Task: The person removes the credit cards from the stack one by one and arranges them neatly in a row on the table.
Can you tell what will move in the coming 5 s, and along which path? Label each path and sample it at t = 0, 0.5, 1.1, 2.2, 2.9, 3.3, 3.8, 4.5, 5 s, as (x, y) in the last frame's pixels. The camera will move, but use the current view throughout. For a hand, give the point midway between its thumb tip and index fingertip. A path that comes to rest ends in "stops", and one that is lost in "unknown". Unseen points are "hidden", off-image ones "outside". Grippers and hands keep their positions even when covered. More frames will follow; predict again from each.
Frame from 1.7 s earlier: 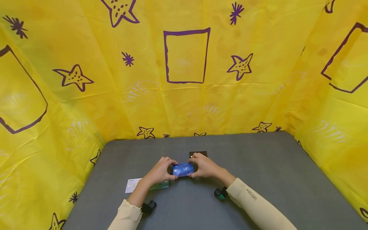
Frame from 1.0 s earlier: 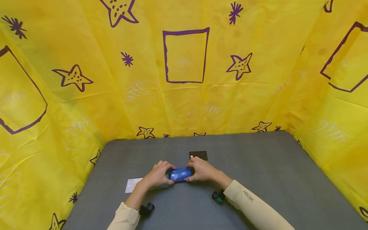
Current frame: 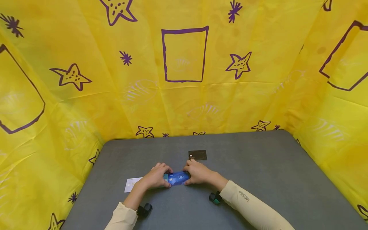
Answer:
left hand: (169, 182) (169, 183) (169, 181) (180, 164) (187, 160) (189, 158) (191, 157) stops
right hand: (181, 181) (180, 181) (181, 179) (189, 163) (195, 160) (197, 158) (199, 157) stops

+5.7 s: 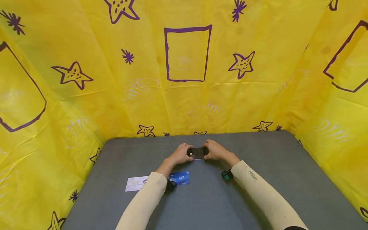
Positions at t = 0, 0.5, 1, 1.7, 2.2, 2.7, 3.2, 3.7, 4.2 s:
black credit card: (198, 153) (197, 152) (196, 153) (196, 156) (197, 159) (198, 162) (198, 164) (198, 167) (197, 171)
left hand: (192, 154) (191, 154) (190, 155) (190, 158) (190, 161) (190, 164) (190, 167) (190, 170) (190, 175)
right hand: (201, 154) (200, 154) (199, 155) (200, 158) (200, 161) (201, 164) (201, 166) (201, 169) (201, 173)

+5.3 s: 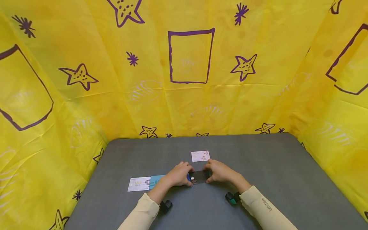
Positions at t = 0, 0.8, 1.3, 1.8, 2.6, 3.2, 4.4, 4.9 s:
left hand: (191, 181) (190, 181) (192, 181) (192, 181) (192, 177) (192, 166) (194, 158) (194, 158)
right hand: (204, 178) (203, 180) (205, 178) (202, 181) (202, 173) (205, 163) (204, 158) (204, 158)

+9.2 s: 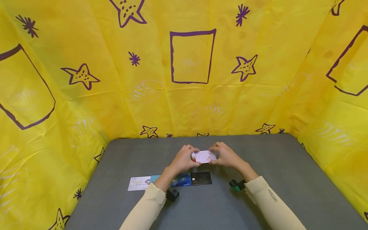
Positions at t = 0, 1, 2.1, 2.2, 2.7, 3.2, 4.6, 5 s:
pale pink illustrated card: (205, 157) (213, 162) (218, 170) (219, 172) (219, 175) stops
left hand: (198, 159) (207, 164) (211, 174) (211, 175) (212, 179) (212, 180) (212, 180) (210, 177)
right hand: (208, 159) (215, 164) (221, 173) (222, 174) (222, 177) (224, 178) (221, 178) (219, 174)

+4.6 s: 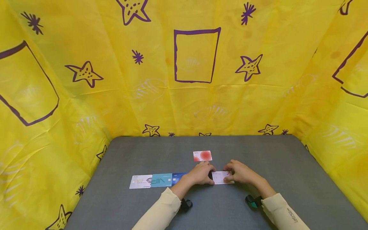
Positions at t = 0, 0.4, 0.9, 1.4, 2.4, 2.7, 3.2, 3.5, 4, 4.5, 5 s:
left hand: (213, 180) (212, 177) (205, 168) (200, 160) (197, 158) (196, 158) (196, 158) (196, 159) (197, 159) (199, 156) (203, 156)
right hand: (223, 178) (221, 175) (219, 167) (215, 159) (205, 156) (205, 158) (205, 158) (204, 158) (205, 159) (208, 156) (212, 156)

